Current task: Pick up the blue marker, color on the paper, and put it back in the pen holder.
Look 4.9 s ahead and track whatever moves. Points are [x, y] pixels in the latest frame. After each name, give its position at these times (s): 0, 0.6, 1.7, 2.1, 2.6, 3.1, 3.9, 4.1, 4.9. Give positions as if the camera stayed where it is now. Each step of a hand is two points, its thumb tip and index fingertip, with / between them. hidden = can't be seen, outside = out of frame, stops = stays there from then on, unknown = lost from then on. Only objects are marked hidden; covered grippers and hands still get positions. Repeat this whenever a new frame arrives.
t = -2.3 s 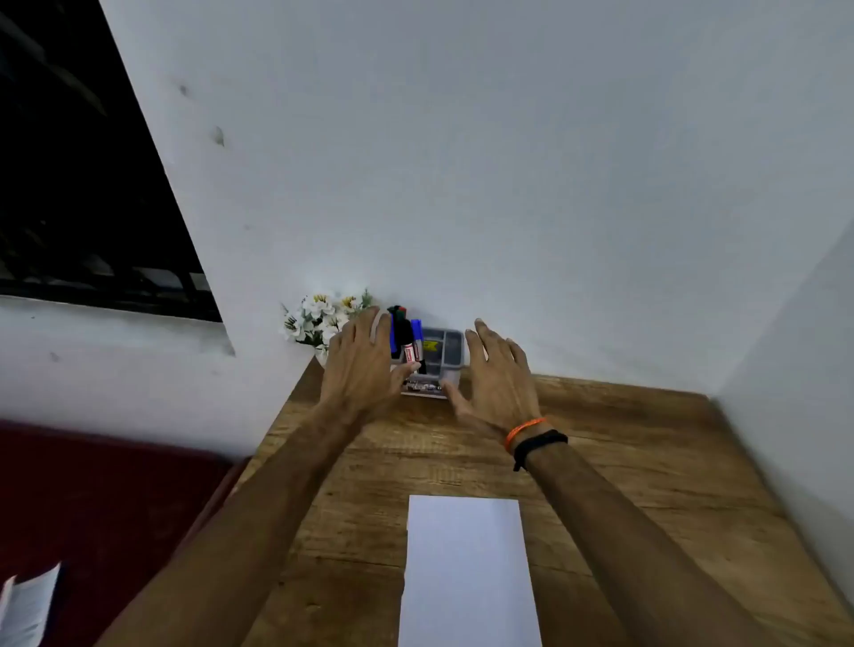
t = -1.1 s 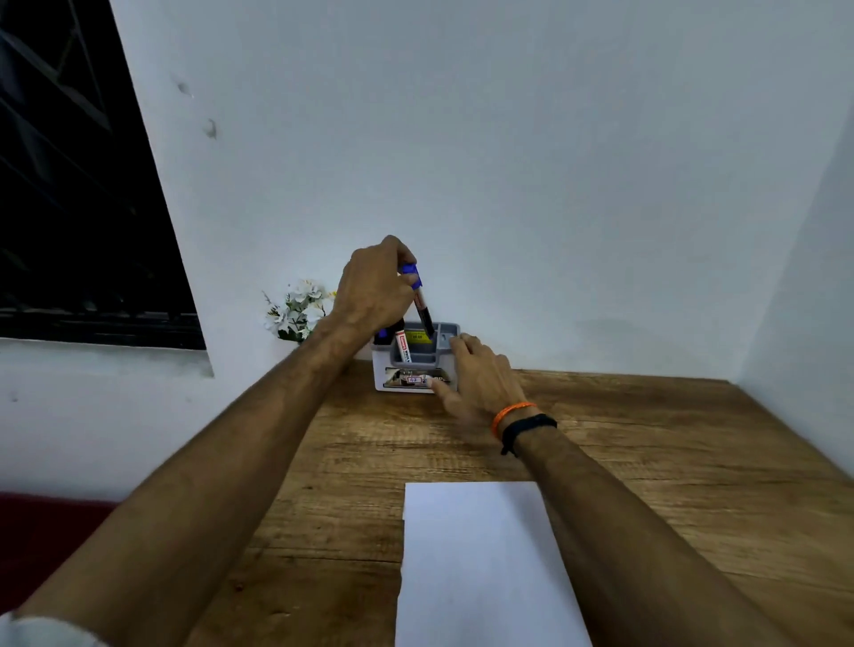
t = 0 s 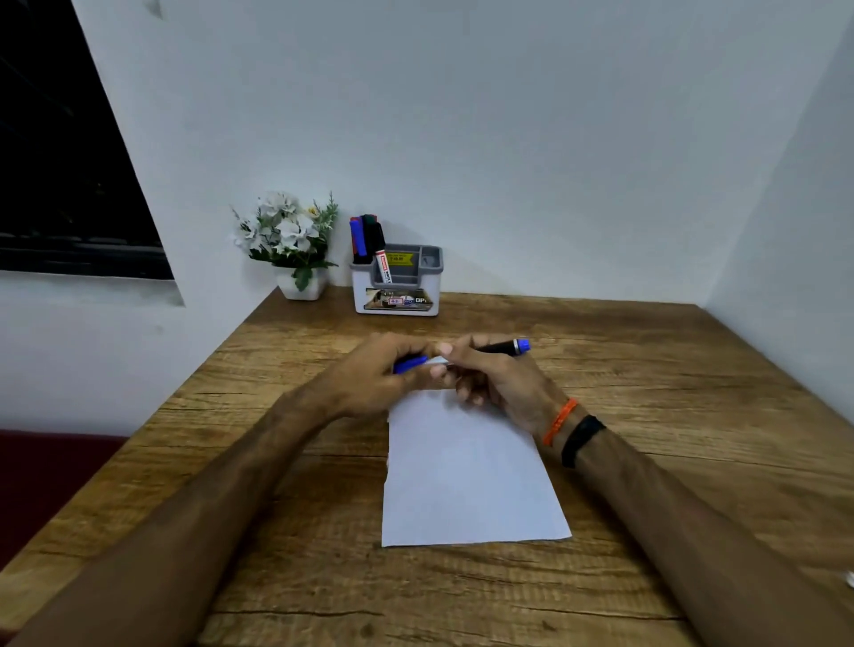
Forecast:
blue permanent marker with black barrel: [464, 356] [466, 357] [486, 356] [470, 380] [439, 381] [423, 389] [403, 406] stops
blue marker cap: [411, 363] [412, 371] [383, 379] [374, 381] [359, 381] stops
white sheet of paper: [467, 464] [467, 464] [464, 462] [470, 474] [453, 483] stops
left hand: [447, 367]/[440, 380] [446, 365]/[447, 375] [428, 415]/[407, 408] [409, 413]/[421, 400] [390, 427]/[390, 418] [385, 429]/[402, 418] [380, 420]/[390, 406] [381, 423]/[388, 403] [377, 424]/[401, 414]
right hand: [439, 348]/[446, 365] [442, 354]/[449, 366] [461, 347]/[448, 363] [450, 381]/[427, 391] [394, 399]/[388, 399] [386, 413]/[378, 409] [372, 433]/[367, 441] stops

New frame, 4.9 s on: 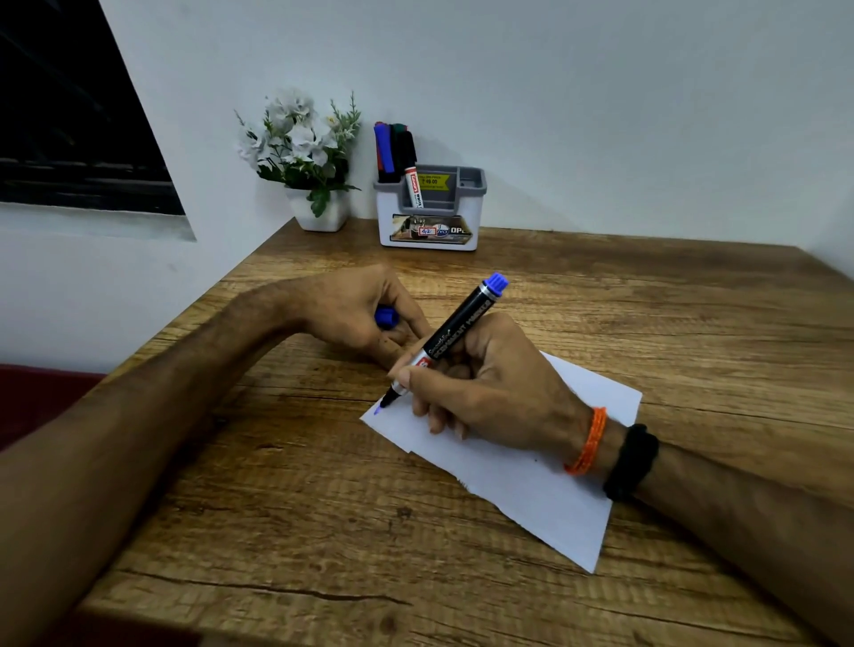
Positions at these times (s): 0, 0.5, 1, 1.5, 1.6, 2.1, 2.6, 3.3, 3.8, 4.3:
blue permanent marker with black barrel: [444, 339] [447, 338] [441, 341] [438, 345] [441, 340] [532, 264] [526, 262] [483, 276] [462, 261] [464, 270]
blue marker cap: [386, 316] [386, 317] [386, 318] [386, 317] [386, 316] [393, 280] [411, 261] [415, 264] [412, 208] [460, 194]
left hand: [406, 368]/[436, 356] [410, 366]/[442, 353] [407, 366]/[444, 355] [409, 363]/[425, 350] [412, 365]/[427, 351] [415, 297]/[425, 274] [416, 270]/[427, 259] [420, 266]/[432, 260] [422, 213]/[415, 190] [449, 194]/[422, 167]
right hand: [403, 373]/[400, 383] [406, 370]/[402, 381] [398, 375]/[393, 382] [394, 376]/[391, 379] [398, 371]/[394, 376] [503, 254]/[462, 271] [502, 254]/[488, 257] [496, 274]/[479, 271] [465, 276]/[466, 250] [451, 291]/[462, 151]

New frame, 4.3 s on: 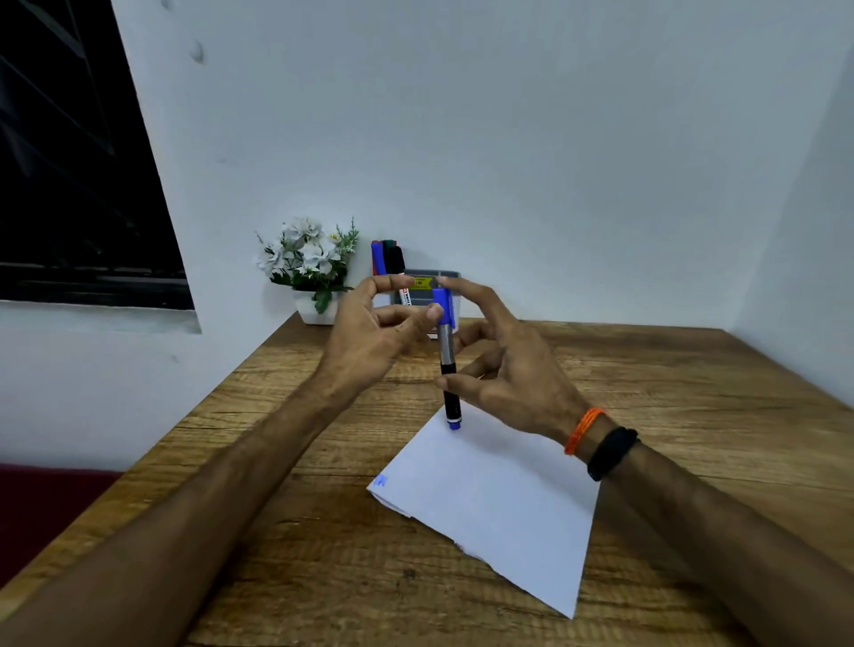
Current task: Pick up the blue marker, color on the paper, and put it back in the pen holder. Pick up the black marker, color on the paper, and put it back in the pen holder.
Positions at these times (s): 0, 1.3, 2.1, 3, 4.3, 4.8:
blue permanent marker with black barrel: [448, 363] [424, 267] hidden hidden [412, 294] [412, 294]
blue marker cap: [443, 306] [423, 250] hidden hidden [399, 279] [399, 279]
black whiteboard marker with white barrel: [403, 289] [403, 289] hidden [395, 289] [459, 373] [474, 362]
black marker cap: [396, 260] [396, 260] hidden [388, 272] [421, 362] [417, 376]
left hand: [435, 307]/[412, 284] [414, 365]/[392, 347] [415, 365]/[391, 347] [414, 366]/[390, 348] [423, 370]/[428, 355] [457, 376]/[446, 391]
right hand: [439, 380]/[443, 278] [406, 257]/[419, 232] [364, 282]/[381, 272] [384, 281]/[395, 266] [464, 392]/[465, 377] [446, 360]/[450, 371]

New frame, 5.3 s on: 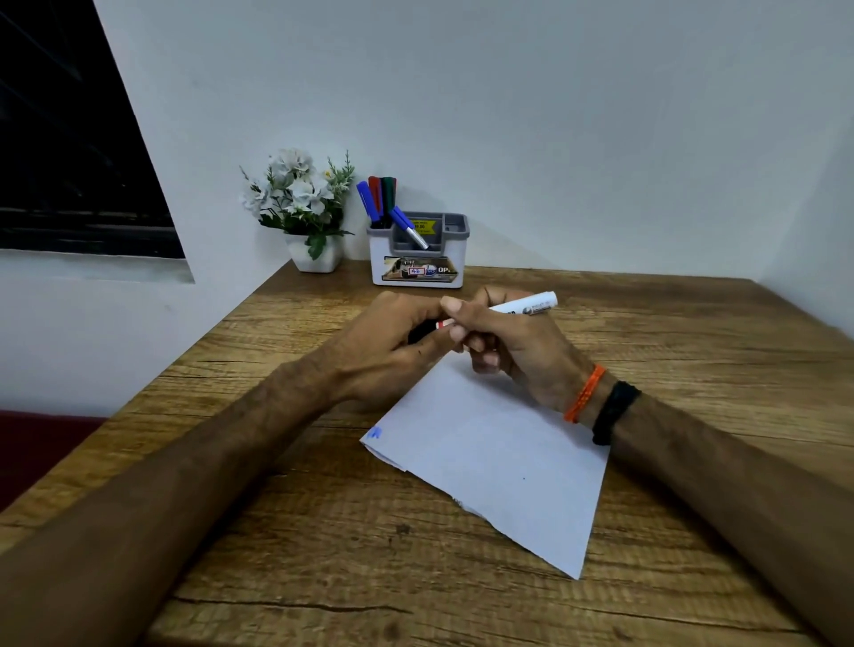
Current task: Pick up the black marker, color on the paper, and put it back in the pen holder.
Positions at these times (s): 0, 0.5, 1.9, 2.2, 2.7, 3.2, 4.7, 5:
black whiteboard marker with white barrel: [487, 315] [485, 321] [451, 363] [451, 363] [449, 366] [448, 368] [475, 341] [498, 312]
black marker cap: [422, 331] [418, 336] [385, 352] [381, 352] [382, 351] [382, 351] [384, 351] [381, 334]
left hand: [466, 318]/[473, 339] [466, 329]/[467, 346] [419, 383]/[443, 371] [428, 378]/[454, 368] [423, 380]/[451, 366] [424, 381]/[448, 369] [424, 381]/[438, 380] [430, 355]/[436, 332]
right hand: [442, 302]/[471, 326] [445, 315]/[477, 330] [405, 391]/[401, 396] [403, 392]/[406, 398] [402, 397]/[404, 404] [397, 394]/[399, 402] [420, 358]/[424, 375] [447, 323]/[447, 331]

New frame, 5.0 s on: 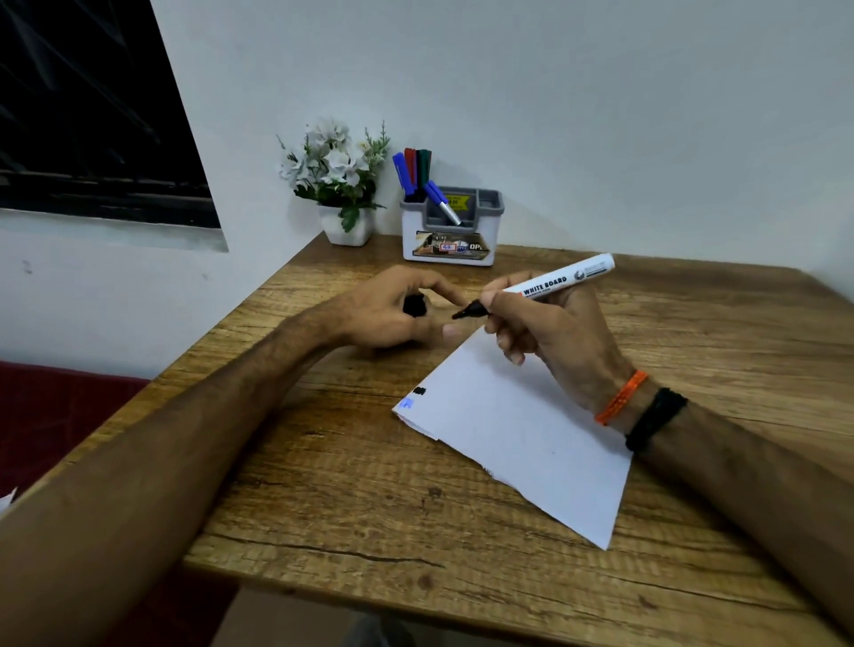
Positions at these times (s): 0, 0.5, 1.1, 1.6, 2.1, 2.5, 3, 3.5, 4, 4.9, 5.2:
black whiteboard marker with white barrel: [535, 287] [542, 278] [512, 282] [504, 290] [501, 291] [503, 260] [494, 280] [501, 252] [484, 153] [466, 192] [469, 202]
black marker cap: [415, 306] [434, 281] [447, 279] [445, 280] [443, 280] [441, 253] [487, 224] [504, 199] [498, 112] [469, 165] [479, 163]
left hand: [463, 328]/[469, 306] [441, 291]/[456, 281] [443, 287]/[455, 276] [440, 289]/[452, 276] [442, 291]/[454, 277] [440, 266]/[447, 244] [485, 230]/[453, 194] [448, 275]/[414, 271] [445, 287]/[411, 273] stops
right hand: [483, 296]/[482, 305] [526, 269]/[497, 274] [502, 279]/[504, 279] [500, 294]/[502, 293] [495, 296]/[502, 296] [505, 262]/[504, 266] [478, 311]/[489, 178] [486, 289]/[499, 169] [471, 187]/[502, 89] [467, 203]/[469, 146] [458, 185]/[471, 135]

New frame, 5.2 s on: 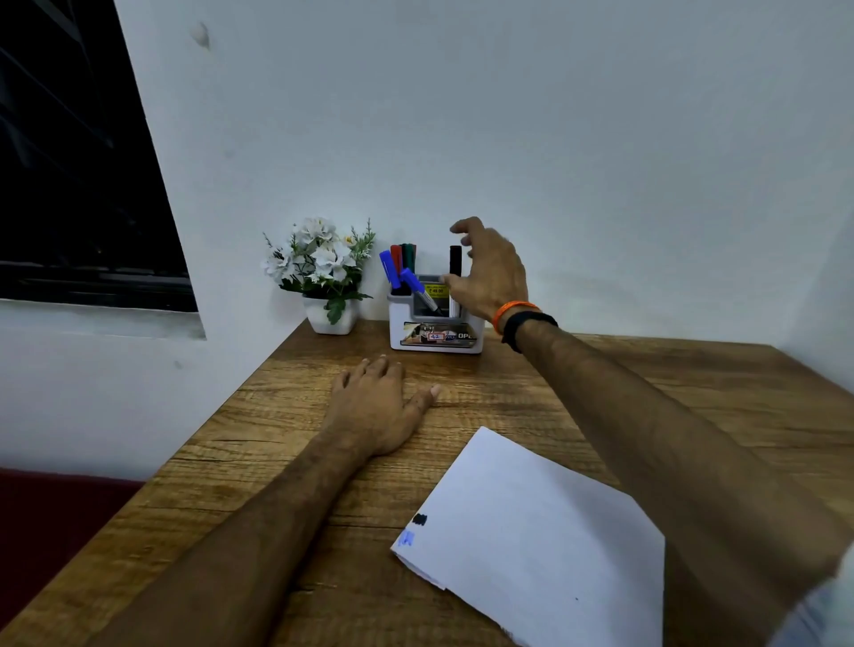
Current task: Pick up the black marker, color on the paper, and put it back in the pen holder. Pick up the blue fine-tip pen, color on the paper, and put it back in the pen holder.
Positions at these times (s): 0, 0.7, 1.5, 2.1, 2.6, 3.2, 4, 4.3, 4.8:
blue permanent marker with black barrel: [426, 297] [417, 292] [449, 286] [452, 291] stops
blue marker cap: [412, 282] [406, 276] [460, 260] [466, 271] stops
blue fine-tip pen: [395, 284] [395, 284] [395, 284] [396, 283] [426, 262] [503, 410] [521, 401] [518, 399] [549, 390]
slim blue pen cap: [388, 265] [388, 265] [388, 265] [389, 263] [438, 213] [460, 378] [462, 411] [458, 407] [425, 414]
left hand: [435, 385]/[400, 365] [434, 385]/[398, 362] [434, 382]/[401, 361] [436, 382]/[399, 362] [435, 381]/[401, 362] [470, 375]/[469, 369] [497, 404]/[499, 423] [493, 403]/[498, 425] [477, 433]/[478, 422]
right hand: [444, 279]/[455, 233] [402, 285]/[401, 259] [438, 260]/[443, 238] [385, 283]/[402, 274] [430, 237]/[430, 235] [482, 411]/[485, 399] [486, 388]/[499, 409] [483, 391]/[501, 415] [528, 382]/[485, 385]

